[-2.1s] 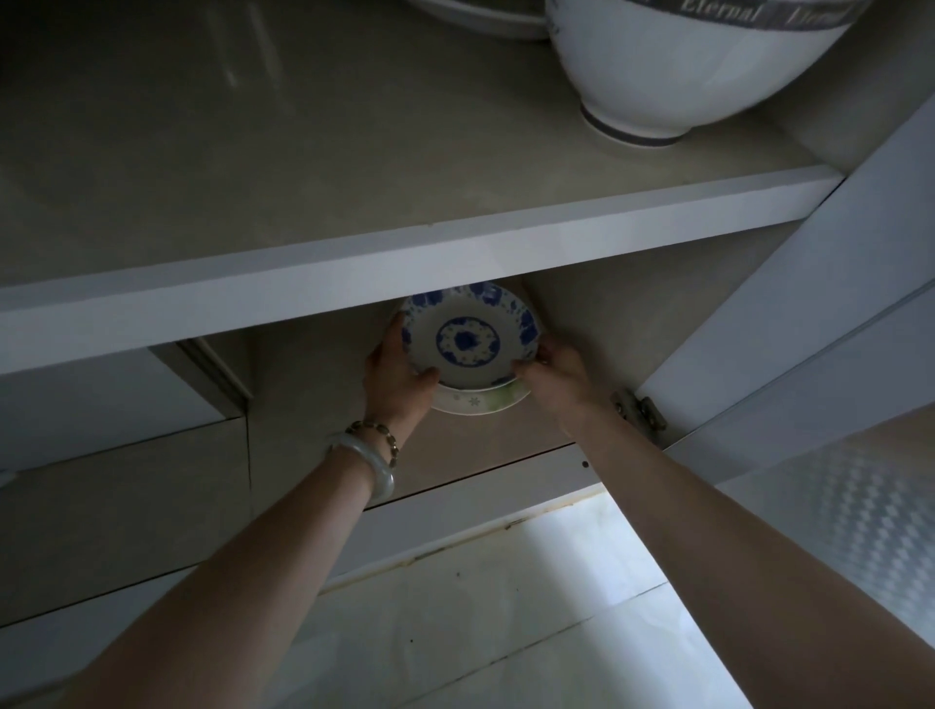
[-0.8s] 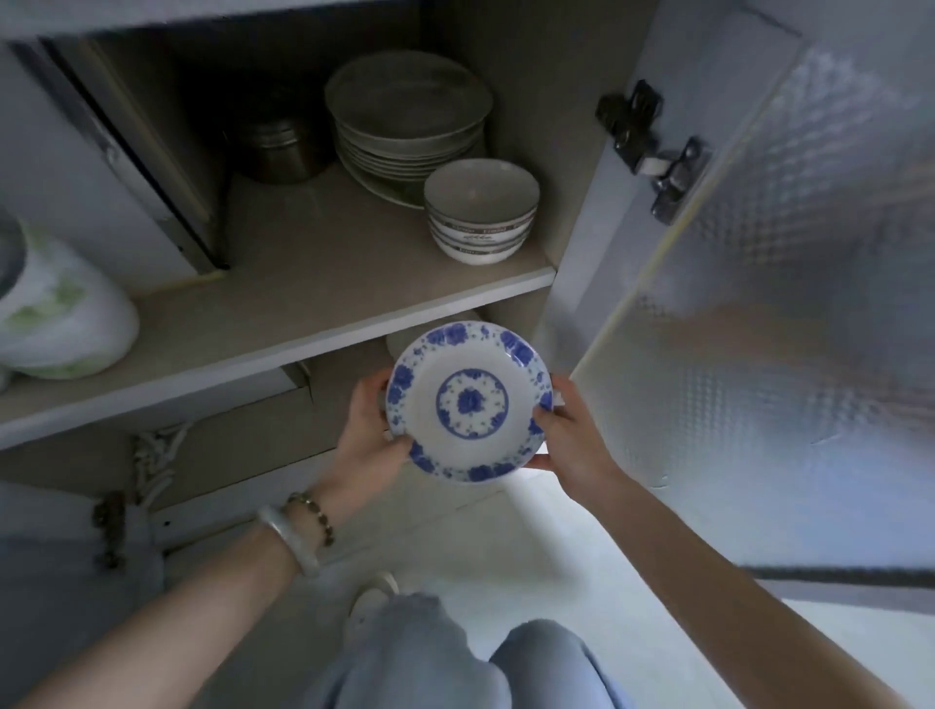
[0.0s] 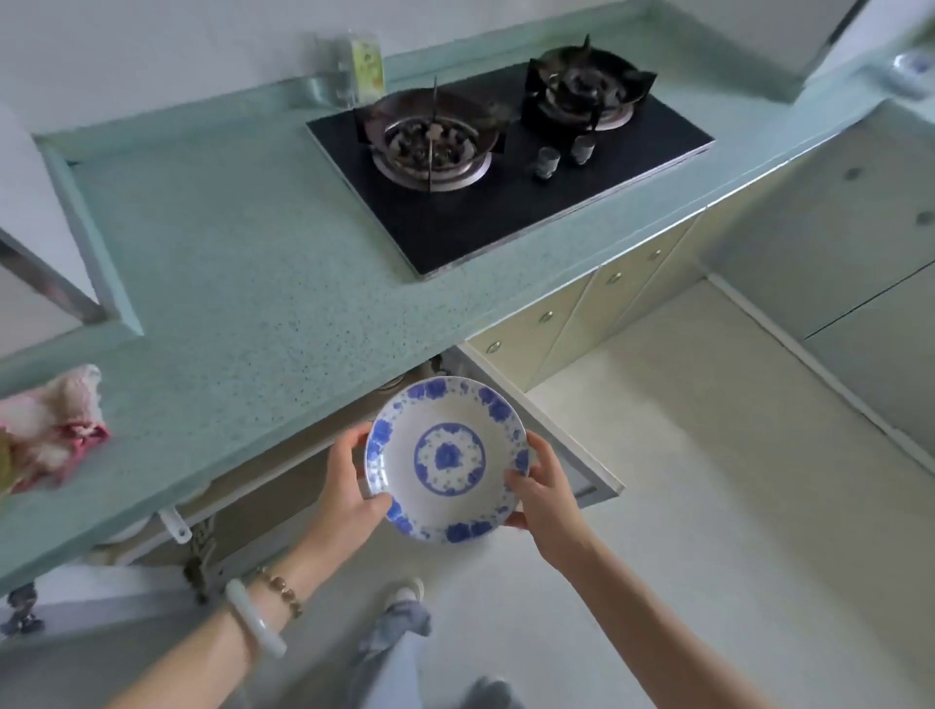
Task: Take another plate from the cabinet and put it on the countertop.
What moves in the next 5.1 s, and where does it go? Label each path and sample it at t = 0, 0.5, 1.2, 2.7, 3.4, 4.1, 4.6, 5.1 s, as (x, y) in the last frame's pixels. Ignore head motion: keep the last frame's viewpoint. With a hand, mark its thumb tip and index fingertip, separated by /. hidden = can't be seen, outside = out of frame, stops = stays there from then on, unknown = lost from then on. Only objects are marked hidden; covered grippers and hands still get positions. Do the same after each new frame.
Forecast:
blue-and-white floral plate: (447, 459) (576, 367) outside outside outside outside outside outside
left hand: (390, 497)/(379, 431) (493, 378)/(509, 290) (909, 414)/(933, 347) outside outside outside outside outside
right hand: (506, 478)/(510, 435) (634, 413)/(659, 368) outside outside outside outside outside outside

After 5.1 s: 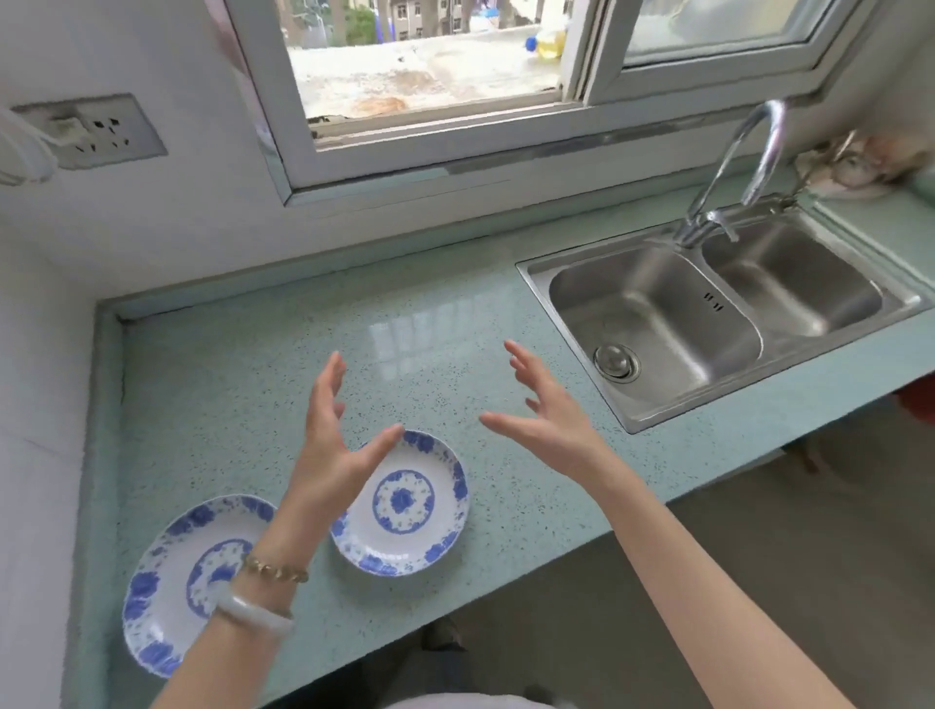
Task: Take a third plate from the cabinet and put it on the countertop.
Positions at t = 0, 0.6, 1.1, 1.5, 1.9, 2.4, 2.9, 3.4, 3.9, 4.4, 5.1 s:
left hand: (406, 428)/(342, 352) outside outside unknown
right hand: (476, 417)/(501, 338) outside unknown

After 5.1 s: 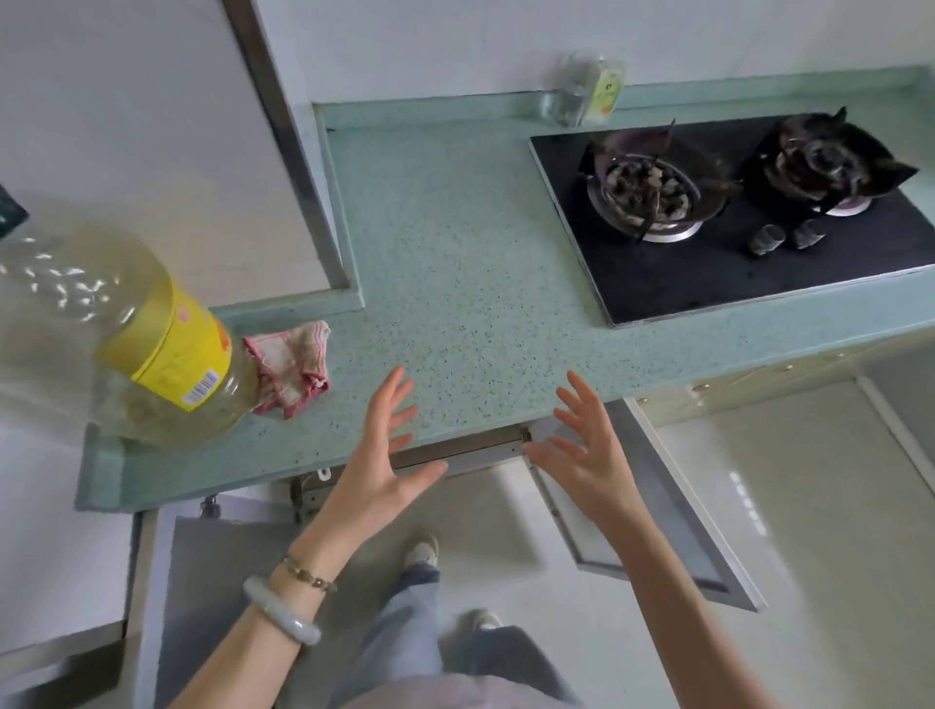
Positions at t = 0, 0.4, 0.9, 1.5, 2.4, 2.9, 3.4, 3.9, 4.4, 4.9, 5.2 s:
white plate with green leaf pattern: (477, 417) (477, 417) (477, 417) (477, 417) (477, 417) (472, 410) (474, 424) (489, 475) (525, 509) (667, 642) outside
left hand: (448, 464)/(404, 368) (454, 460)/(423, 367) (489, 573)/(459, 493) (476, 486)/(478, 458) (458, 418)/(437, 400) (456, 413)/(448, 405) (452, 427)/(448, 411) (458, 469)/(457, 461) (474, 504)/(476, 485) (549, 594)/(554, 561) outside/(743, 689)
right hand: (525, 447)/(564, 373) (508, 443)/(547, 374) (540, 553)/(576, 492) (498, 480)/(524, 451) (496, 423)/(505, 412) (490, 421)/(500, 407) (499, 427)/(498, 424) (522, 483)/(516, 475) (563, 535)/(561, 526) (711, 663)/(709, 648) outside

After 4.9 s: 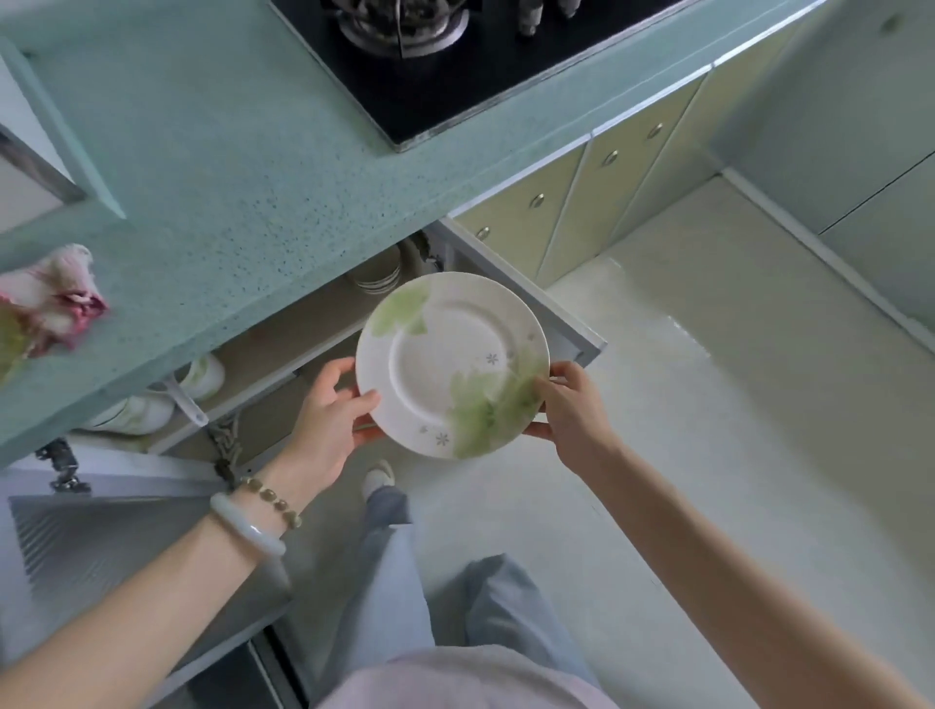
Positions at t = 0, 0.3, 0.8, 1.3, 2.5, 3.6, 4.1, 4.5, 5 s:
white plate with green leaf pattern: (453, 365) (645, 392) outside outside outside outside outside outside outside
left hand: (375, 393)/(371, 362) (481, 390)/(483, 349) (825, 297)/(847, 256) outside outside outside outside outside outside
right hand: (535, 388)/(532, 378) (705, 403)/(705, 393) outside outside outside outside outside outside outside

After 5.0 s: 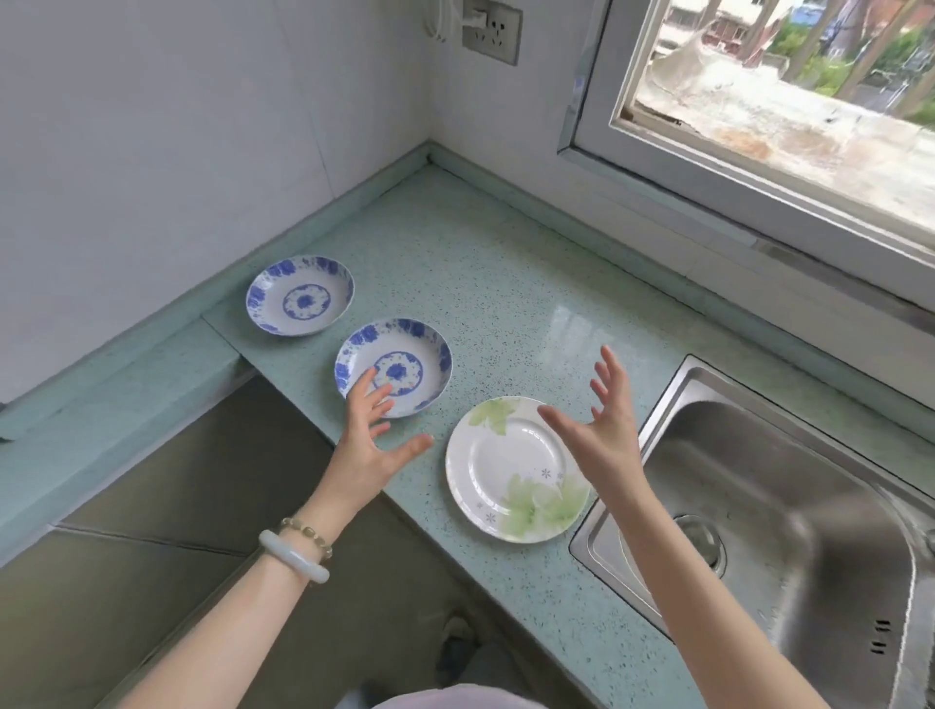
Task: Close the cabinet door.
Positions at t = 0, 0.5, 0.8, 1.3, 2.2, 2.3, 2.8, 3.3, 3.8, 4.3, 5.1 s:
left hand: (436, 438)/(381, 369) (148, 550)/outside outside unknown
right hand: (539, 405)/(600, 344) (278, 441)/(285, 351) outside unknown

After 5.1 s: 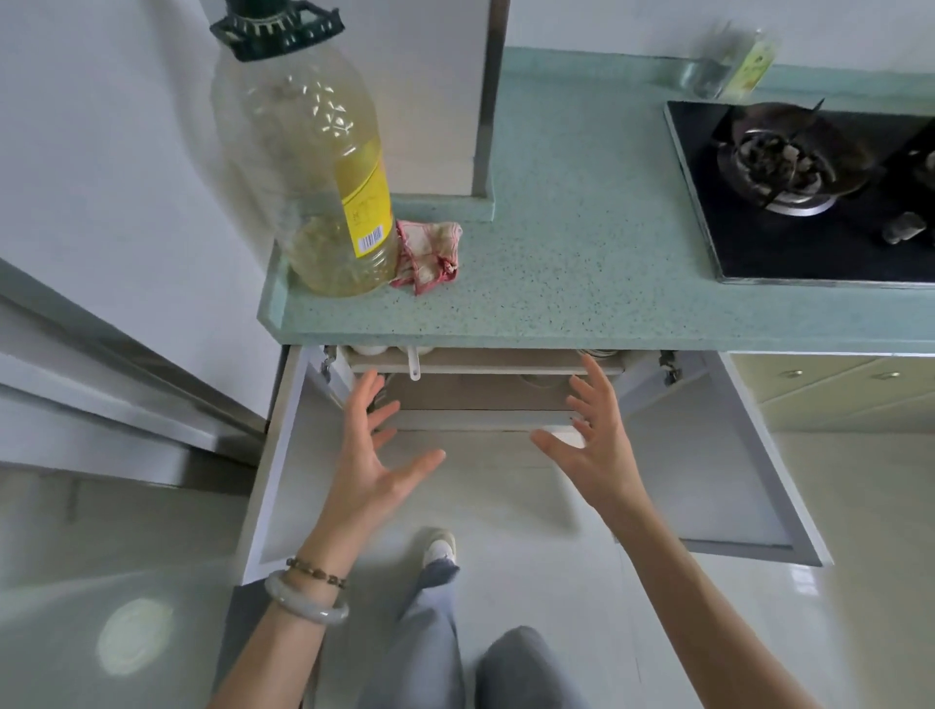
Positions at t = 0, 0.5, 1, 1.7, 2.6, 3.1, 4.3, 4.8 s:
cabinet door with silver frame: (299, 460) (299, 460) (299, 460) (299, 460) (312, 456) (347, 450) (398, 364) (389, 360)
left hand: (449, 454)/(382, 369) (487, 505)/(432, 429) (474, 480)/(441, 428) (434, 501)/(384, 472) (318, 554)/(243, 580) (393, 550)/(347, 543) (488, 398)/(492, 368) (484, 386)/(489, 356)
right hand: (530, 434)/(580, 358) (547, 485)/(594, 421) (522, 470)/(559, 429) (454, 486)/(470, 442) (279, 573)/(235, 561) (378, 556)/(351, 530) (505, 380)/(506, 347) (503, 372)/(509, 340)

